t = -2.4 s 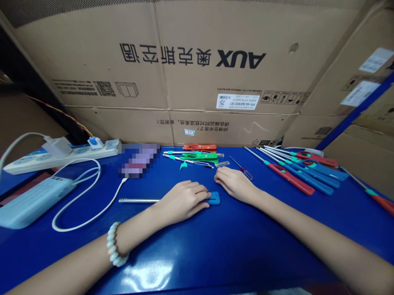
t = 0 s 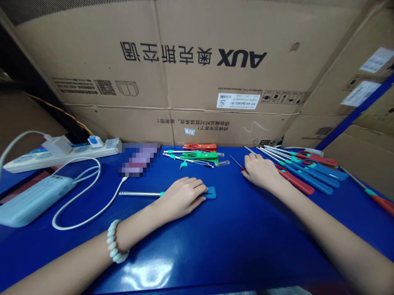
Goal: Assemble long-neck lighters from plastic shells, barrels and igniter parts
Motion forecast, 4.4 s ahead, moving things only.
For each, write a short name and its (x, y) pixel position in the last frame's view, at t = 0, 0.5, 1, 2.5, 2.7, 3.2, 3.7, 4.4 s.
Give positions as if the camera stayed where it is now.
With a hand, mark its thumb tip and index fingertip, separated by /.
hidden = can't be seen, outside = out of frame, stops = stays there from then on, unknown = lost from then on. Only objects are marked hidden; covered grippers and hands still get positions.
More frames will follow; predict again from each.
blue long-neck lighter: (208, 193) (208, 193) (208, 194) (215, 204) stops
small screwdriver: (241, 168) (252, 142) (223, 168) (222, 178) (222, 180) (223, 178) (224, 178) (229, 178)
left hand: (206, 197)/(205, 194) (205, 197)/(205, 194) (206, 198)/(205, 195) (213, 209)/(212, 205) stops
right hand: (243, 168)/(246, 163) (246, 146)/(249, 146) (225, 167)/(224, 167) (219, 183)/(219, 174) (226, 179)/(212, 170) (222, 183)/(211, 173) (226, 180)/(214, 174) (223, 183)/(218, 176)

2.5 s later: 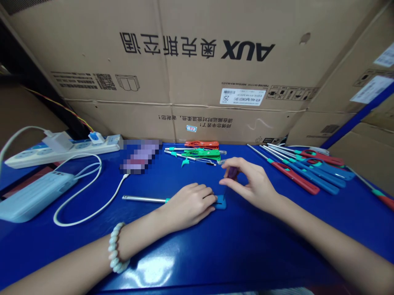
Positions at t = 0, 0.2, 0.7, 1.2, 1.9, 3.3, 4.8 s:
right hand: (222, 182)/(223, 172) (230, 178)/(216, 168) (225, 182)/(215, 171) (229, 178)/(217, 172) (227, 181)/(221, 174) (231, 182)/(217, 176) (224, 186)/(221, 181)

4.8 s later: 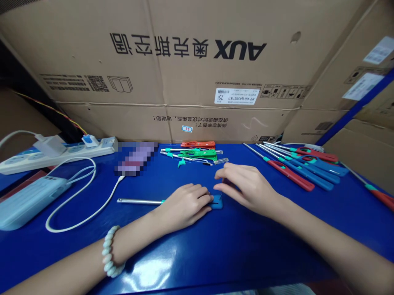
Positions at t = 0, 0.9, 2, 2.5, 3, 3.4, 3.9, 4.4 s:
blue long-neck lighter: (214, 202) (213, 202) (214, 203) (214, 203) (214, 202) (215, 202) (217, 198) (220, 160)
small screwdriver: (223, 182) (221, 180) (224, 180) (225, 179) (226, 162) (223, 167) (211, 176) (215, 177)
left hand: (212, 207)/(212, 201) (211, 208)/(212, 202) (213, 207)/(212, 202) (212, 207)/(211, 203) (210, 207)/(215, 202) (206, 207)/(219, 201) (205, 202)/(217, 194) (201, 190)/(216, 178)
right hand: (218, 186)/(216, 181) (220, 183)/(220, 183) (223, 182)/(223, 181) (221, 181)/(222, 179) (229, 166)/(224, 161) (223, 166)/(224, 166) (216, 179)/(215, 176) (235, 170)/(237, 171)

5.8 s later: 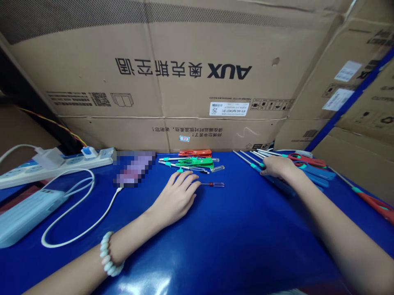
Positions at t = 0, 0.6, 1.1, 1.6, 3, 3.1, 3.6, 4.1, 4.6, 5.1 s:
small screwdriver: (211, 184) (211, 184) (211, 184) (208, 188) (231, 166) stops
green lighter shell half: (196, 161) (196, 161) (200, 161) (196, 170) (202, 191) (202, 191) (195, 179) (191, 181) (189, 181) (200, 180)
green lighter shell half: (198, 165) (198, 165) (202, 165) (199, 174) (207, 195) (207, 196) (202, 194) stops
metal barrel with igniter wires: (182, 166) (183, 166) (182, 167) (177, 176) (177, 200) (177, 201) (180, 205) stops
clear lighter fuel tank: (218, 168) (217, 167) (219, 170) hidden (223, 183) (225, 184) (230, 190) (228, 191) (227, 191) (231, 192)
left hand: (194, 192)/(201, 185) (185, 176)/(186, 164) (196, 175)/(201, 163) (192, 186)/(200, 173) (202, 217)/(209, 196) (199, 210)/(208, 196) (184, 183)/(193, 180) (179, 187)/(173, 186) (176, 182)/(171, 185) (198, 178)/(198, 182)
right hand: (262, 172)/(265, 169) (221, 170)/(220, 168) (219, 177)/(213, 174) (215, 192)/(216, 191) (227, 180)/(221, 186) (229, 182)/(226, 188) (234, 191)/(231, 194) stops

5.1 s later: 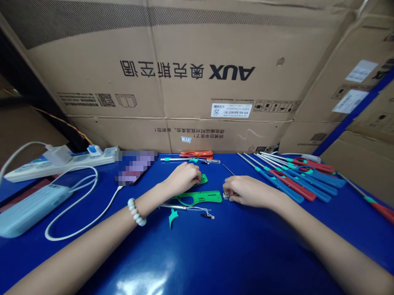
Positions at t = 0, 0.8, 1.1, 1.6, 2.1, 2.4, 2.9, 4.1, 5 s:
clear lighter fuel tank: (227, 196) (227, 195) (226, 195) (227, 195) (220, 187) (213, 189) (209, 194) (205, 203) (204, 203)
left hand: (197, 180)/(198, 183) (197, 178)/(197, 184) (201, 178)/(200, 183) (203, 180)/(201, 184) (203, 196)/(201, 195) (198, 195)/(195, 198) (199, 201)/(192, 211) (198, 202)/(197, 214) (195, 203)/(196, 213)
right hand: (232, 197)/(230, 199) (233, 198)/(230, 198) (233, 197)/(230, 197) (234, 197)/(231, 198) (220, 190)/(219, 190) (211, 195)/(212, 192) (208, 198)/(206, 195) (205, 204)/(203, 208) (204, 204)/(205, 210)

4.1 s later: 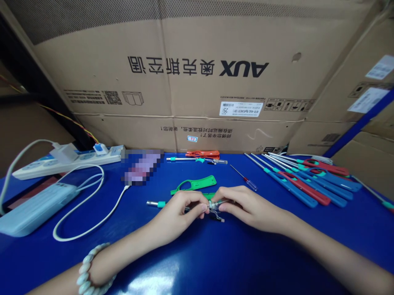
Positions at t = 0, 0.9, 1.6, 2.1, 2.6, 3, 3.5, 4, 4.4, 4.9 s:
clear lighter fuel tank: (217, 206) (216, 206) (215, 198) (215, 197) (214, 201) (225, 185) (227, 185) (220, 207) (218, 214) (220, 206)
left hand: (210, 205)/(208, 217) (207, 206)/(207, 216) (211, 199)/(207, 212) (208, 196)/(204, 199) (207, 200)/(204, 205) (206, 211)/(209, 210) (204, 208)/(205, 212) (201, 208)/(204, 213) (202, 211)/(206, 215) (212, 210)/(211, 212)
right hand: (218, 207)/(214, 211) (216, 208)/(217, 214) (216, 201)/(212, 200) (215, 201)/(214, 200) (214, 204)/(211, 204) (225, 186)/(224, 186) (228, 187)/(226, 188) (224, 212)/(221, 217) (219, 211)/(218, 216) (221, 207)/(217, 211)

